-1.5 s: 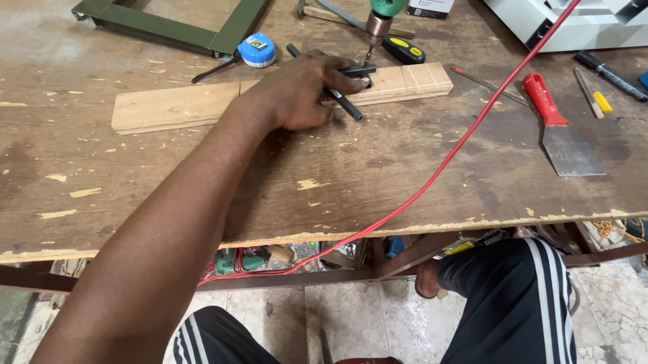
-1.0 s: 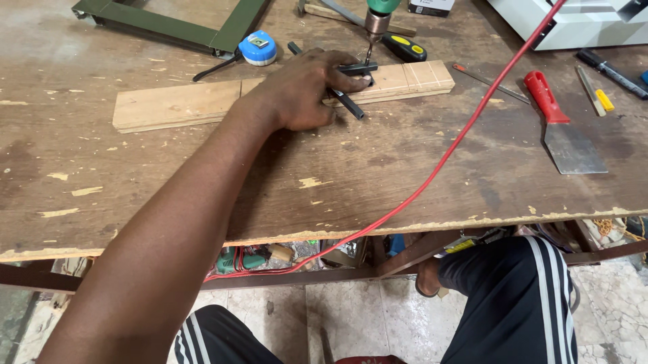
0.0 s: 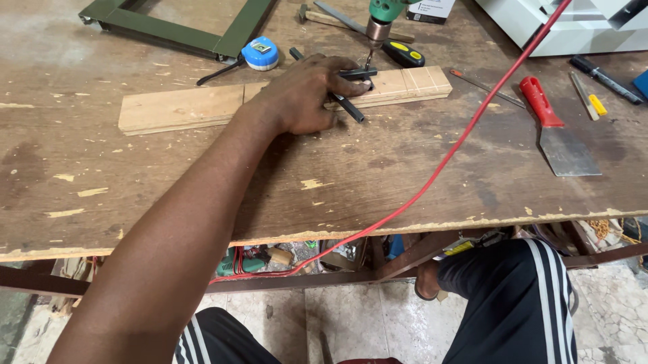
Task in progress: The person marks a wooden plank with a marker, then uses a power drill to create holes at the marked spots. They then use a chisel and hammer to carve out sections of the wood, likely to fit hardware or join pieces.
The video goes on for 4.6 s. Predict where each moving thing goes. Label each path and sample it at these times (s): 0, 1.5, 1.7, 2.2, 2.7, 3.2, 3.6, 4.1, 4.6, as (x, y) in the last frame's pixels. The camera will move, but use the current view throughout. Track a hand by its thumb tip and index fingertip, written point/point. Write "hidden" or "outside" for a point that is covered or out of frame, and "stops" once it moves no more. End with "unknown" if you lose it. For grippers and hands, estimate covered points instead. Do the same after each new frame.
metal file with black and yellow handle: (387, 44) (387, 44) (387, 44) (387, 44) (387, 44) (387, 44) (387, 44) (368, 26) (370, 13)
black metal bar handle with posts: (349, 74) (335, 72) (336, 72) (337, 72) (334, 71) (334, 71) (335, 70) (331, 69) (317, 62)
left hand: (336, 125)/(365, 89) (328, 89)/(335, 68) (328, 93)/(334, 67) (326, 93)/(333, 67) (327, 90)/(332, 66) (330, 95)/(334, 69) (329, 93)/(335, 69) (328, 88)/(334, 64) (318, 77)/(332, 43)

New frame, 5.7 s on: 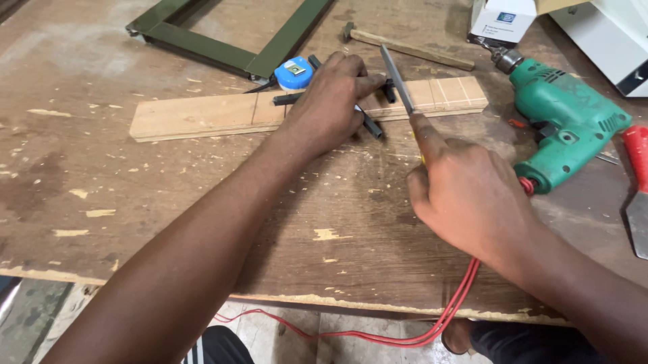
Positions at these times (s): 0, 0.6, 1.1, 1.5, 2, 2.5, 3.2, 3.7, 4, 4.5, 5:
metal file with black and yellow handle: (413, 116) (416, 111) (425, 111) (420, 108) (415, 95) (415, 113) (430, 107) (415, 106) (412, 104) (430, 90) (415, 102)
left hand: (353, 112)/(383, 77) (363, 111)/(382, 81) (374, 86)/(373, 77) (377, 82)/(375, 78) (378, 82)/(375, 75) (375, 78)/(374, 71) (379, 80)/(376, 70) (379, 77)/(378, 68) (379, 76)/(379, 68) (375, 79)/(375, 71) (365, 72)/(363, 64)
right hand: (417, 167)/(421, 110) (415, 179)/(428, 130) (422, 181)/(430, 121) (421, 167)/(428, 113) (413, 162)/(423, 112) (416, 173)/(423, 112) (449, 140)/(455, 114) (421, 148)/(417, 112) (415, 150)/(415, 109) (442, 124)/(436, 92) (426, 142)/(420, 112)

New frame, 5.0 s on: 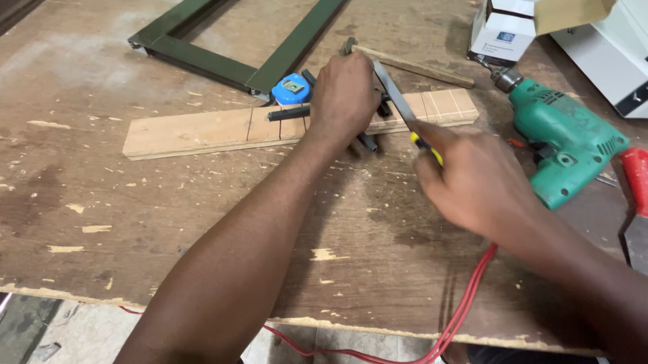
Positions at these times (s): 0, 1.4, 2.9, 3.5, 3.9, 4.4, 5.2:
metal file with black and yellow handle: (413, 125) (423, 124) (528, 113) (515, 114) (491, 127) (471, 123) (468, 125)
left hand: (364, 89)/(362, 81) (366, 88)/(364, 84) (350, 90)/(348, 85) (350, 89)/(350, 86) (356, 93)/(361, 89) stops
right hand: (424, 163)/(418, 132) (434, 158)/(432, 124) (536, 138)/(530, 131) (539, 133)/(536, 119) (518, 145)/(521, 124) (503, 154)/(503, 116) (491, 158)/(489, 121)

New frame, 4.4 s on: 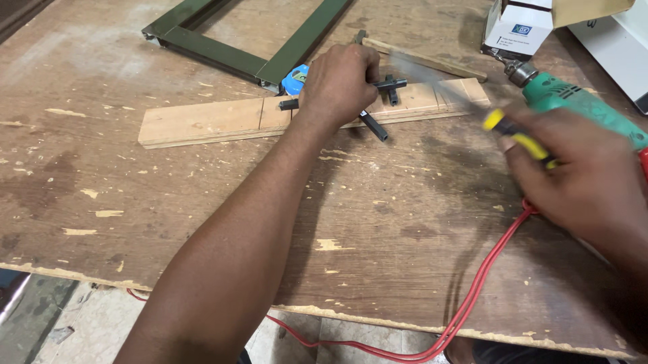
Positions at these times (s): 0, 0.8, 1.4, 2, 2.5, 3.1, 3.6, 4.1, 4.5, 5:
metal file with black and yellow handle: (483, 113) (479, 114) (487, 110) (499, 113) (490, 127) (473, 127) stops
small wooden-handled hammer: (425, 60) (425, 60) (425, 60) (425, 60) (425, 60) (421, 58) (479, 33) (459, 88) (468, 65) (471, 62)
right hand: (516, 146)/(517, 108) (502, 150)/(502, 112) (507, 145)/(511, 110) (521, 145)/(531, 110) (502, 150)/(524, 135) (445, 65)/(445, 56) (519, 73)/(512, 44) (510, 111)/(496, 84) stops

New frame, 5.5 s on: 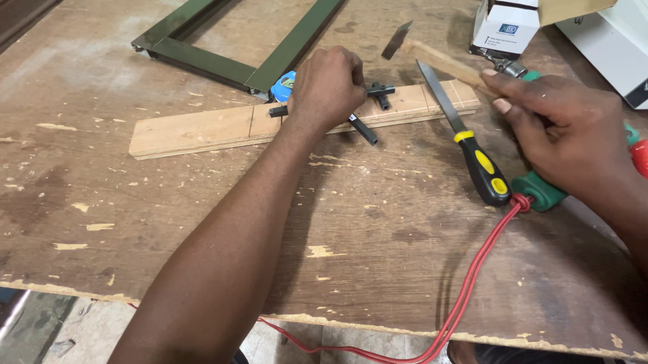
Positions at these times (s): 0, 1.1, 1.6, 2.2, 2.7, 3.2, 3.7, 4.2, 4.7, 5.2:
small wooden-handled hammer: (452, 67) (444, 85) (449, 78) (444, 89) (447, 88) (450, 79) (451, 75) (446, 84) (447, 88) (451, 78)

